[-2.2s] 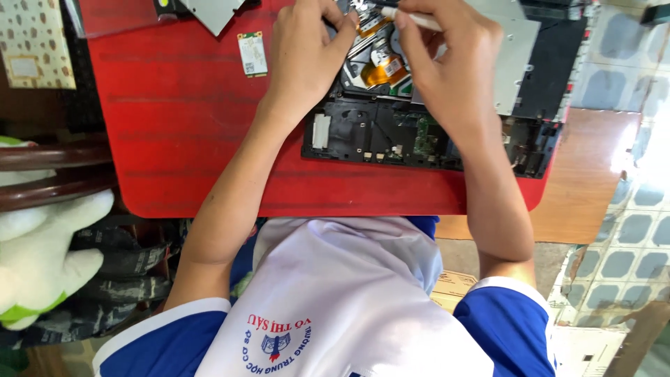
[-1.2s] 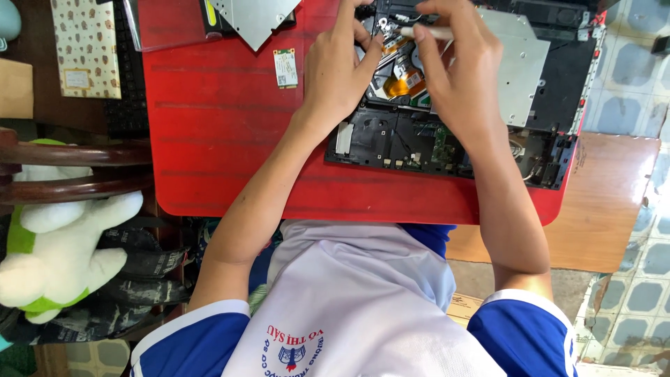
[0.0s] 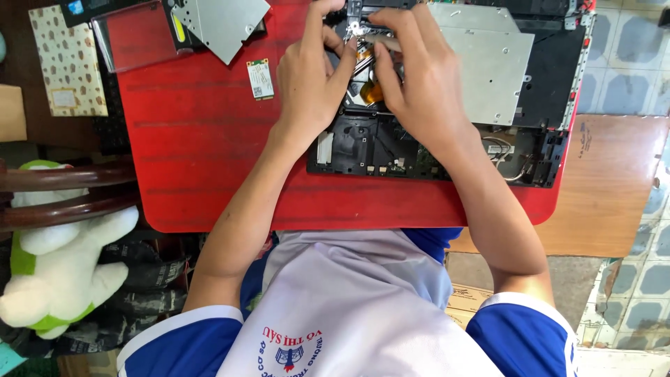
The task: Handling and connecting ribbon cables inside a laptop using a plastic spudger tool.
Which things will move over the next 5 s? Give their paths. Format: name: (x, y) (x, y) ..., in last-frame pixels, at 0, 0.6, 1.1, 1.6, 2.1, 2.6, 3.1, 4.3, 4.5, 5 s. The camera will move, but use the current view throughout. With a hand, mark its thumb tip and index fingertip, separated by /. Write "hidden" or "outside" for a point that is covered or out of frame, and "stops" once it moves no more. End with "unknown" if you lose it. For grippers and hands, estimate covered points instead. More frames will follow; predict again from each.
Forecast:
left hand: (350, 41)/(341, 8) (351, 41)/(342, 5) (350, 42)/(339, 4) (351, 45)/(340, 6) (352, 46)/(342, 8) (350, 48)/(341, 10) (345, 53)/(341, 8) (340, 51)/(337, 4) (339, 48)/(337, 3) (334, 48)/(336, 4)
right hand: (379, 41)/(374, 23) (381, 43)/(376, 19) (380, 45)/(375, 23) (377, 39)/(374, 27) (376, 41)/(372, 26) (378, 41)/(373, 17) (380, 41)/(377, 19) (380, 41)/(377, 20) (379, 43)/(373, 26) (378, 51)/(372, 44)

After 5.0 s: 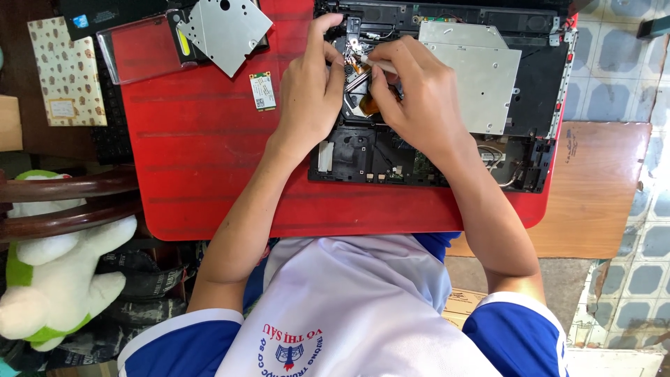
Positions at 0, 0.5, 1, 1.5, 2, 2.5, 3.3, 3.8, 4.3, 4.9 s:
left hand: (335, 62)/(338, 22) (337, 60)/(337, 22) (342, 60)/(340, 23) (349, 61)/(342, 24) (350, 60)/(342, 24) (350, 60)/(343, 24) (349, 62)/(345, 25) (352, 62)/(352, 55) (344, 63)/(358, 46) (339, 57)/(364, 44)
right hand: (379, 66)/(373, 59) (378, 66)/(372, 60) (378, 60)/(374, 55) (380, 61)/(374, 55) (382, 60)/(377, 55) (382, 60)/(379, 57) (374, 56)/(375, 53) (376, 56)/(373, 39) (375, 55)/(373, 42) (376, 54)/(377, 44)

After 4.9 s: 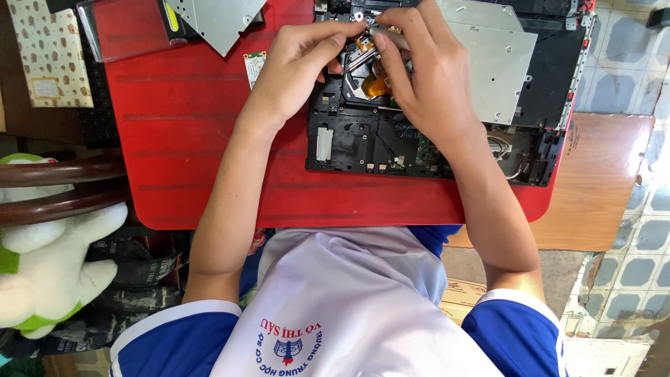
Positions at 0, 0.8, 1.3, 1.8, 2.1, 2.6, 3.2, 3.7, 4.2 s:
white pen-like spudger tool: (397, 40) (401, 43) (391, 36) (393, 40) (389, 36) (389, 35) (379, 37) (386, 35) (381, 27)
left hand: (341, 38)/(368, 25) (342, 37)/(366, 26) (341, 37)/(365, 27) (342, 35)/(364, 24) (341, 34)/(365, 25) (341, 35)/(365, 26) (341, 35)/(362, 22) (339, 30)/(347, 28) (339, 33)/(356, 17)

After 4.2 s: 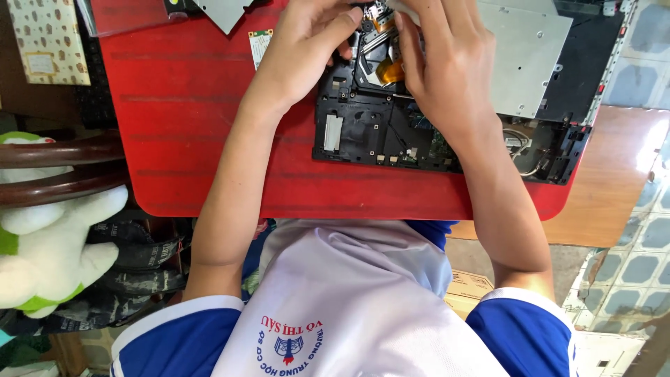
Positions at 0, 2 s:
left hand: (356, 13)/outside outside

